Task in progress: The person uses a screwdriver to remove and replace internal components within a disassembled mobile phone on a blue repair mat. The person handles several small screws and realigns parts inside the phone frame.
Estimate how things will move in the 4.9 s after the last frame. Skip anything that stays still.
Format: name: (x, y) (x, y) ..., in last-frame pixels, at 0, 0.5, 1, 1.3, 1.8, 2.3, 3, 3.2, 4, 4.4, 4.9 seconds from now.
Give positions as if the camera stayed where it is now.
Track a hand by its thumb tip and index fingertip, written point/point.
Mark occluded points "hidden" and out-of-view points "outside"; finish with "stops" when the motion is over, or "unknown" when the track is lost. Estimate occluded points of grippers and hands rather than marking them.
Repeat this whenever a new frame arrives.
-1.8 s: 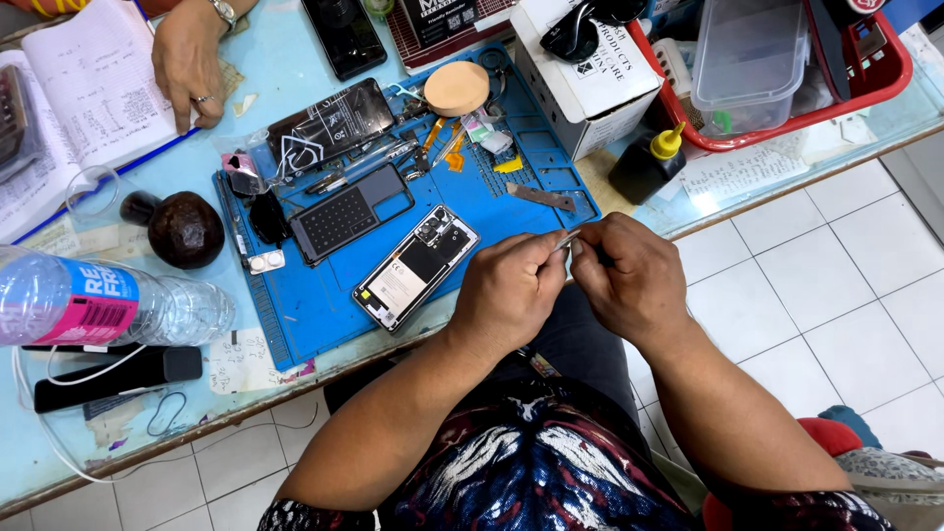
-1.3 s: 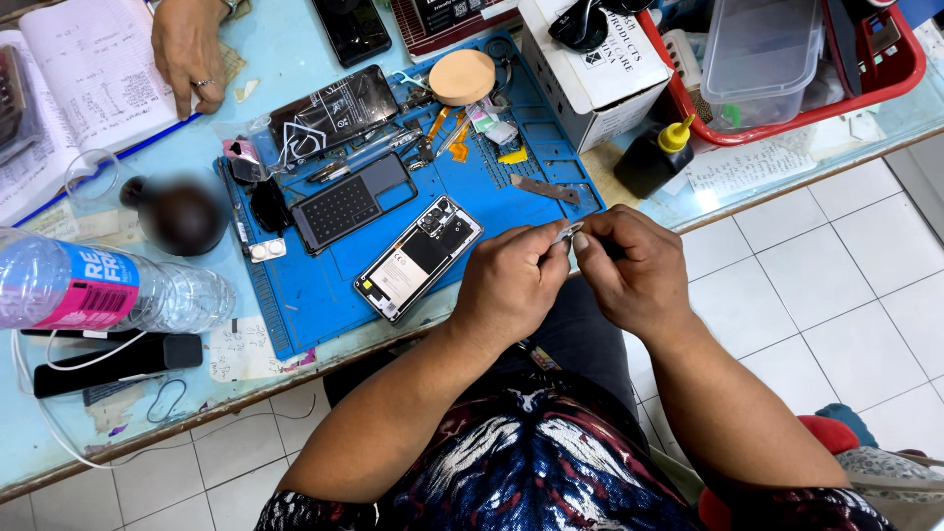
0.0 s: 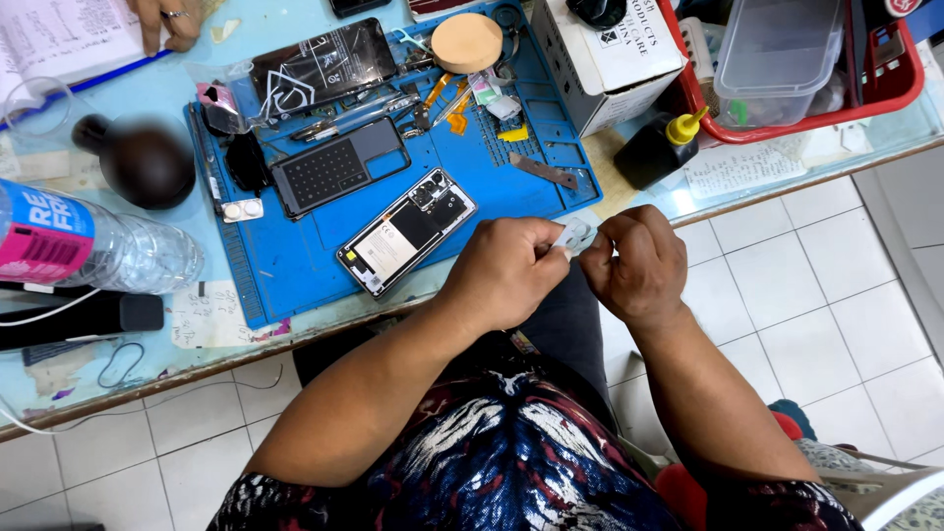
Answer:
precision screwdriver with red cap: hidden hidden (616, 316) (596, 299) (478, 171) (425, 164) (404, 177) (397, 187) (396, 171) (403, 181) (406, 174)
small silver camera lens cover: (572, 235) (468, 246) (327, 158) (310, 184) stops
left hand: (567, 252)/(572, 244) (455, 267)/(470, 252) (320, 165)/(317, 153) (292, 158)/(285, 143) (380, 314)/(314, 242) (378, 308)/(324, 249) (383, 310)/(336, 255) stops
right hand: (600, 231)/(611, 230) (682, 251)/(683, 262) (623, 297)/(618, 280) (588, 318)/(605, 282) (478, 172)/(502, 129) (426, 170)/(435, 127) (408, 180)/(402, 147) (398, 195)/(389, 157) (383, 169)/(376, 144) (392, 167)/(383, 149) (395, 176)/(393, 150)

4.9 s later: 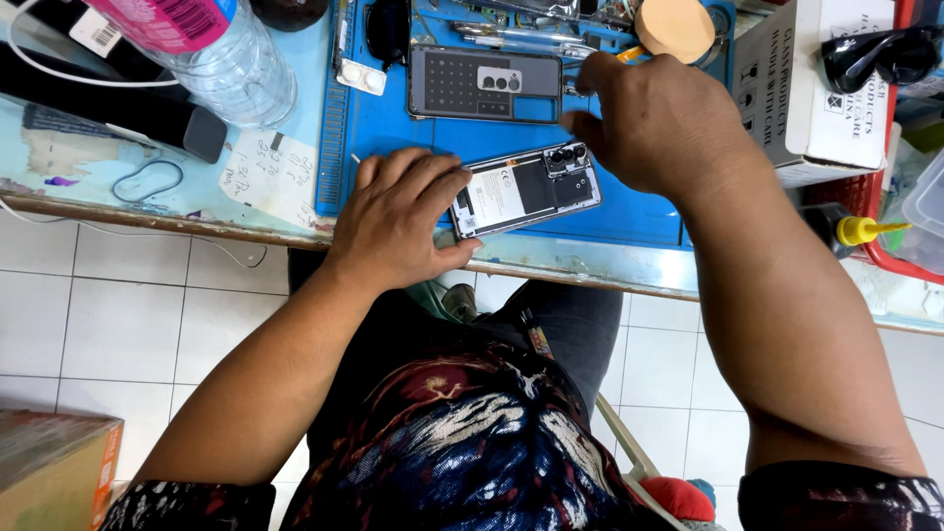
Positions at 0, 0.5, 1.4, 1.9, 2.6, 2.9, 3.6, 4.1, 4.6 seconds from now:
opened phone with exposed internals: (522, 190) (530, 189) (501, 205) (501, 205) (513, 189) stops
precision screwdriver with red cap: (591, 126) (600, 120) (647, 161) (671, 181) (603, 140) (584, 142) (570, 137) (575, 132) (575, 130)
left hand: (470, 245)/(462, 176) (476, 247)/(469, 175) (574, 131)/(566, 116) (575, 116)/(573, 113) (508, 240)/(506, 155) (509, 241)/(506, 153) (511, 239)/(509, 155) (517, 236)/(508, 138) (513, 237)/(503, 131)
right hand: (581, 121)/(591, 92) (598, 122)/(602, 90) (662, 127)/(679, 89) (665, 185)/(687, 164) (593, 145)/(620, 135) (571, 146)/(596, 137) (559, 145)/(557, 107) (575, 139)/(563, 94) (569, 137)/(567, 96)

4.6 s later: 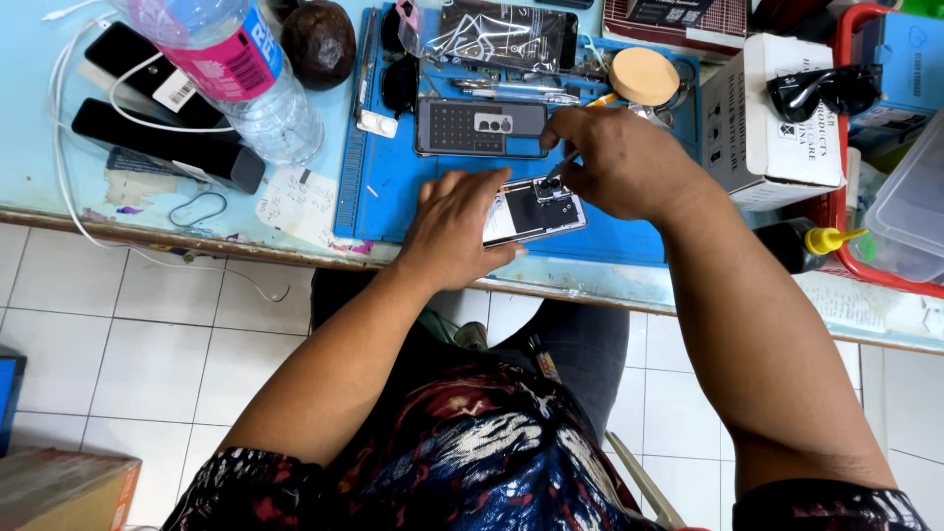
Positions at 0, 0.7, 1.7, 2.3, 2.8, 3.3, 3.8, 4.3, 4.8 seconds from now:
precision screwdriver with red cap: (562, 162) (580, 165) (670, 209) (649, 222) (616, 221) (616, 221) (616, 211) (618, 217) (617, 230)
dark gray phone back cover: (481, 128) (481, 128) (481, 128) (481, 128) (481, 128) (481, 128) (481, 128) (499, 114) (496, 112)
left hand: (517, 255)/(504, 167) (517, 202)/(524, 189) (532, 176)/(530, 175) (530, 176)/(525, 168) (506, 174)/(502, 161) (503, 154)/(505, 146) (483, 143)/(487, 148) (490, 163)/(496, 170) (507, 165)/(513, 168)
right hand: (558, 168)/(554, 138) (580, 178)/(580, 147) (664, 213)/(677, 205) (647, 222)/(661, 218) (622, 222)/(635, 218) (620, 216)/(632, 223) (620, 211)/(634, 215) (621, 223)/(636, 227) (623, 232)/(638, 235)

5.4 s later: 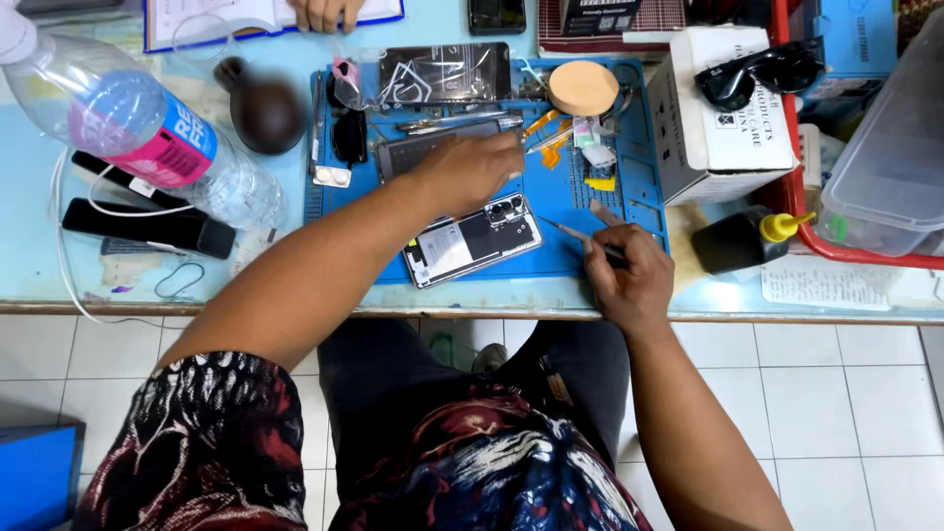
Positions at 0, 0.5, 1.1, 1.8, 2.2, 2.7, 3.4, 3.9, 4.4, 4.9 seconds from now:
precision screwdriver with red cap: (584, 239) (590, 234) (593, 222) (597, 211) (579, 224) (585, 183) (589, 184) (566, 194) (568, 202) (554, 205)
dark gray phone back cover: (440, 150) (436, 135) (441, 131) (439, 124) (419, 146) (436, 150) stops
left hand: (507, 174)/(512, 169) (490, 156)/(492, 147) (524, 161)/(526, 157) (478, 142)/(502, 132) (475, 184)/(498, 178) (486, 236)/(475, 184) (433, 287)/(427, 210) (437, 289)/(434, 213) stops
right hand: (587, 237)/(602, 239) (592, 239)/(605, 241) (599, 240)/(613, 239) (621, 233)/(608, 221) (590, 225)/(605, 229) (595, 180)/(630, 155) (578, 193)/(623, 151) (557, 213)/(597, 167) (556, 215)/(593, 172) (549, 217)/(576, 173)

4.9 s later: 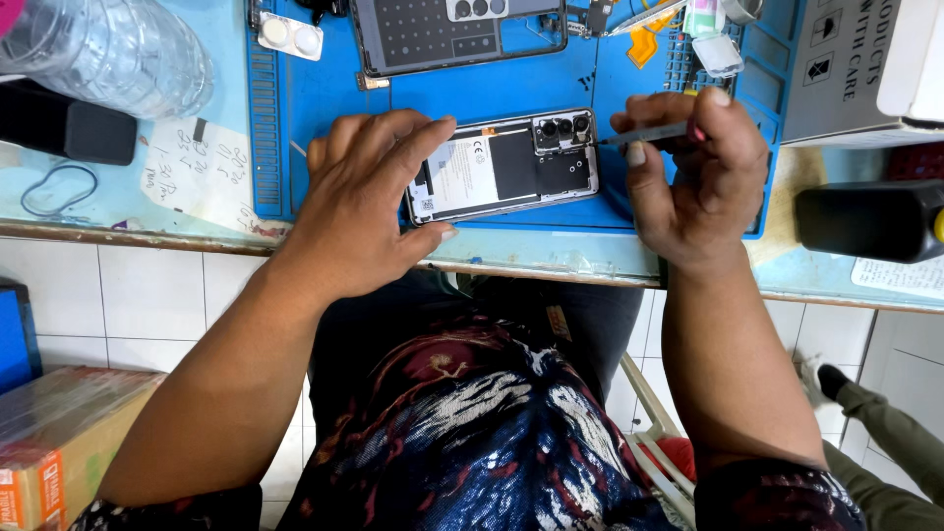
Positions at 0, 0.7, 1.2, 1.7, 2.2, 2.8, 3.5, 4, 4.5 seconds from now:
precision screwdriver with red cap: (649, 134) (663, 109) (665, 118) (665, 113) (672, 118) (698, 95) (642, 117) (595, 143) (615, 107)
left hand: (446, 234)/(447, 125) (442, 233)/(443, 126) (442, 230)/(443, 123) (443, 232)/(443, 123) (442, 233)/(443, 125) (574, 141)/(583, 102) (572, 90)/(570, 92) (494, 95)/(518, 78) (406, 160)/(421, 134)
right hand: (629, 145)/(716, 90) (636, 123)/(744, 64) (638, 128)/(747, 64) (640, 128)/(748, 71) (645, 128)/(758, 68) (678, 107)/(815, 54) (608, 138)/(700, 84) (584, 148)/(638, 99) (581, 121)/(655, 44)

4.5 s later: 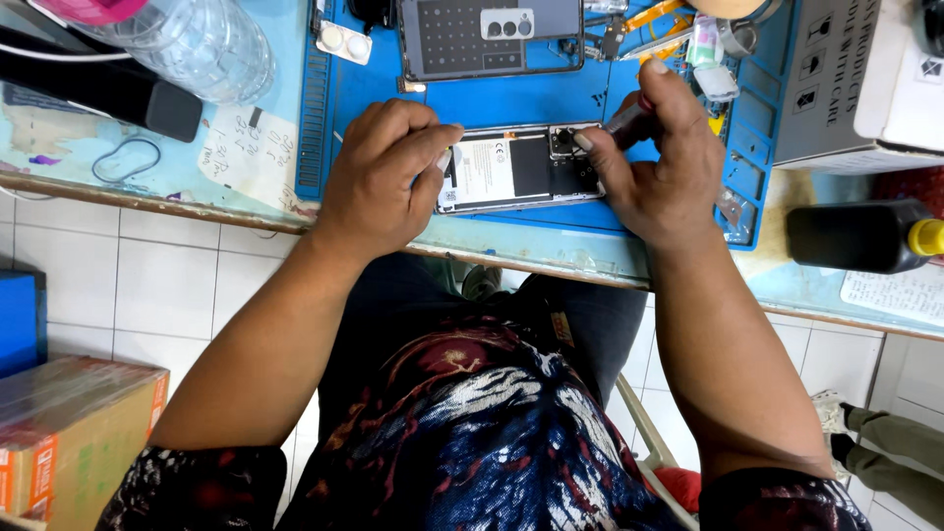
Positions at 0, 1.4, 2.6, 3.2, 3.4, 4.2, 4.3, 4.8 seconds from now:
precision screwdriver with red cap: (619, 122) (645, 103) (734, 106) (745, 104) (746, 106) (754, 111) stops
dark gray phone back cover: (491, 34) (491, 34) (491, 34) (491, 34) (491, 34) (491, 34) (491, 34) (509, 14)
left hand: (437, 160)/(453, 136) (401, 119)/(419, 99) (581, 145)/(574, 138) (609, 165)/(626, 155) (612, 169)/(628, 156) (586, 107)/(638, 89) (595, 69)/(634, 40) (528, 62)/(574, 21)
right hand: (589, 136)/(653, 70) (620, 119)/(692, 59) (706, 116)/(806, 66) (727, 109)/(833, 59) (731, 111)/(839, 63) (737, 113)/(847, 66) (735, 115)/(844, 70) (736, 119)/(843, 77)

